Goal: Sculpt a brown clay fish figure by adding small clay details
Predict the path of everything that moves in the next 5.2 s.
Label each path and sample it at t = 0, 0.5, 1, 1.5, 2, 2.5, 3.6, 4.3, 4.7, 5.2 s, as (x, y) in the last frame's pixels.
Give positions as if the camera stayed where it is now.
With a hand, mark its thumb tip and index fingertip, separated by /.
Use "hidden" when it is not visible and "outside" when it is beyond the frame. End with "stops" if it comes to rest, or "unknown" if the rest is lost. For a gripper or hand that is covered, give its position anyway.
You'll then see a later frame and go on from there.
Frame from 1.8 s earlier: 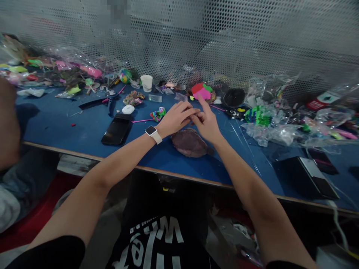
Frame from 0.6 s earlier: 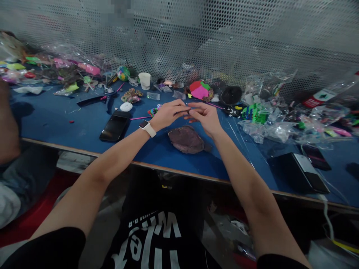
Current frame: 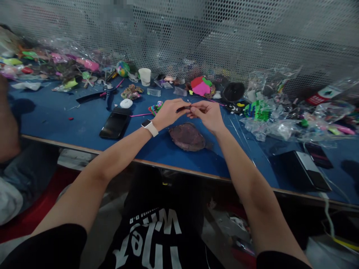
right hand: (189, 108)/(189, 107) (189, 107)/(189, 111) (188, 107)/(189, 113) (188, 109)/(188, 112) (189, 109)/(189, 111) (188, 110)/(189, 110) (193, 103)/(192, 109) (194, 102)/(194, 101) (192, 104)/(191, 105) (190, 106)/(190, 105)

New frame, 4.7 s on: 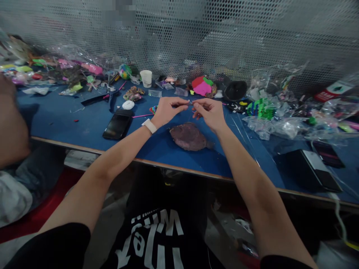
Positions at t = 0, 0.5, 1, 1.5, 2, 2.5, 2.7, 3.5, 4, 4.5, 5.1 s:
small flat brown clay piece: (191, 104) (190, 104) (190, 104) (190, 105) (190, 107) (190, 106) (190, 107) (193, 109) (180, 126) (177, 129) (177, 130)
left hand: (188, 106)/(189, 103) (187, 108)/(188, 104) (187, 106)/(188, 103) (188, 108)/(190, 106) (188, 109)/(191, 108) (188, 106)/(191, 107) (188, 106)/(192, 107) (190, 113)/(192, 112) (177, 132)/(180, 132) (175, 139)/(179, 138) (174, 139)/(179, 139)
right hand: (193, 104)/(191, 105) (190, 106)/(191, 105) (190, 107)/(191, 105) (188, 109)/(189, 108) (186, 110)/(189, 111) (187, 109)/(191, 112) (187, 111)/(189, 110) (192, 105)/(195, 101) (180, 126)/(179, 121) (179, 130)/(179, 128) (179, 129)/(177, 127)

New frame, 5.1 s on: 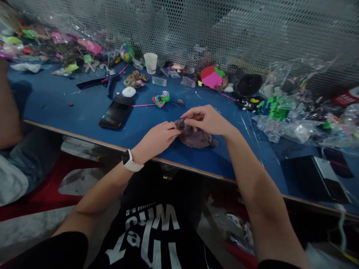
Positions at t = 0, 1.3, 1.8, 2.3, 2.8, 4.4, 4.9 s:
right hand: (182, 123)/(181, 120) (183, 123)/(185, 120) (185, 124)/(185, 122) (184, 121)/(183, 122) (185, 120)/(185, 121) (192, 113)/(190, 111) (189, 108)/(187, 106)

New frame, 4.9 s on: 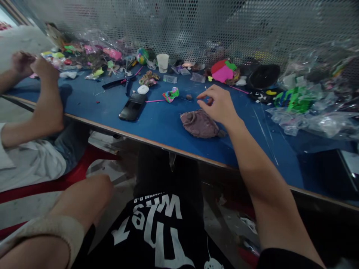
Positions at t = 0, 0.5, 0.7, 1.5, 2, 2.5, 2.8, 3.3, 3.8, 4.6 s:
small brown clay lump: (189, 97) (189, 97) (195, 96) (194, 89) (196, 91) (197, 92) (196, 93) hidden hidden hidden
right hand: (196, 101)/(195, 100) (195, 101)/(193, 97) (191, 103)/(189, 99) (199, 95)/(197, 94) (233, 76)/(230, 75) (202, 92)/(203, 89) (198, 95)/(200, 98) (203, 100)/(204, 96) (216, 89)/(218, 88) (206, 100)/(206, 100)

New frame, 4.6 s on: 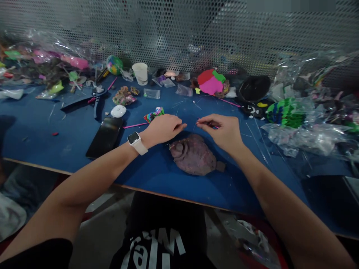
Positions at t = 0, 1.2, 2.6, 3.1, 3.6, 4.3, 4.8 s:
brown clay fish figure: (194, 155) (194, 155) (194, 155) (194, 155) (207, 151) stops
left hand: (185, 126)/(175, 130) (194, 126)/(190, 126) (164, 124)/(164, 131) (185, 140)/(180, 145) (204, 148)/(199, 141) (205, 150)/(201, 144) (208, 150)/(201, 144)
right hand: (197, 124)/(197, 124) (191, 127)/(196, 124) (192, 122)/(193, 124) (191, 127)/(193, 130) (218, 127)/(216, 118) (205, 141)/(198, 138) (202, 141)/(200, 142)

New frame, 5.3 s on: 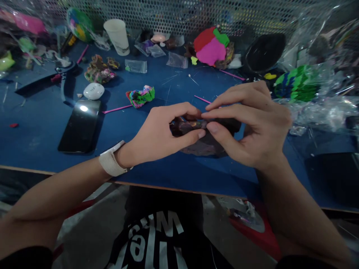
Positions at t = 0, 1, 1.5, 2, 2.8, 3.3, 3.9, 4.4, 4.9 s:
brown clay fish figure: (204, 136) (202, 136) (204, 136) (204, 138) (200, 137) (192, 135) (189, 136) stops
left hand: (210, 131)/(199, 125) (211, 127)/(201, 129) (204, 125)/(201, 127) (199, 130)/(200, 131) (194, 110)/(197, 122) (169, 94)/(165, 101) (131, 119)/(135, 122) (204, 130)/(187, 116) (172, 96)/(168, 98)
right hand: (206, 121)/(199, 122) (205, 127)/(200, 125) (211, 119)/(201, 123) (207, 129)/(197, 125) (209, 132)/(197, 136) (192, 124)/(191, 105) (179, 140)/(174, 117) (193, 121)/(183, 112) (337, 45)/(306, 55)

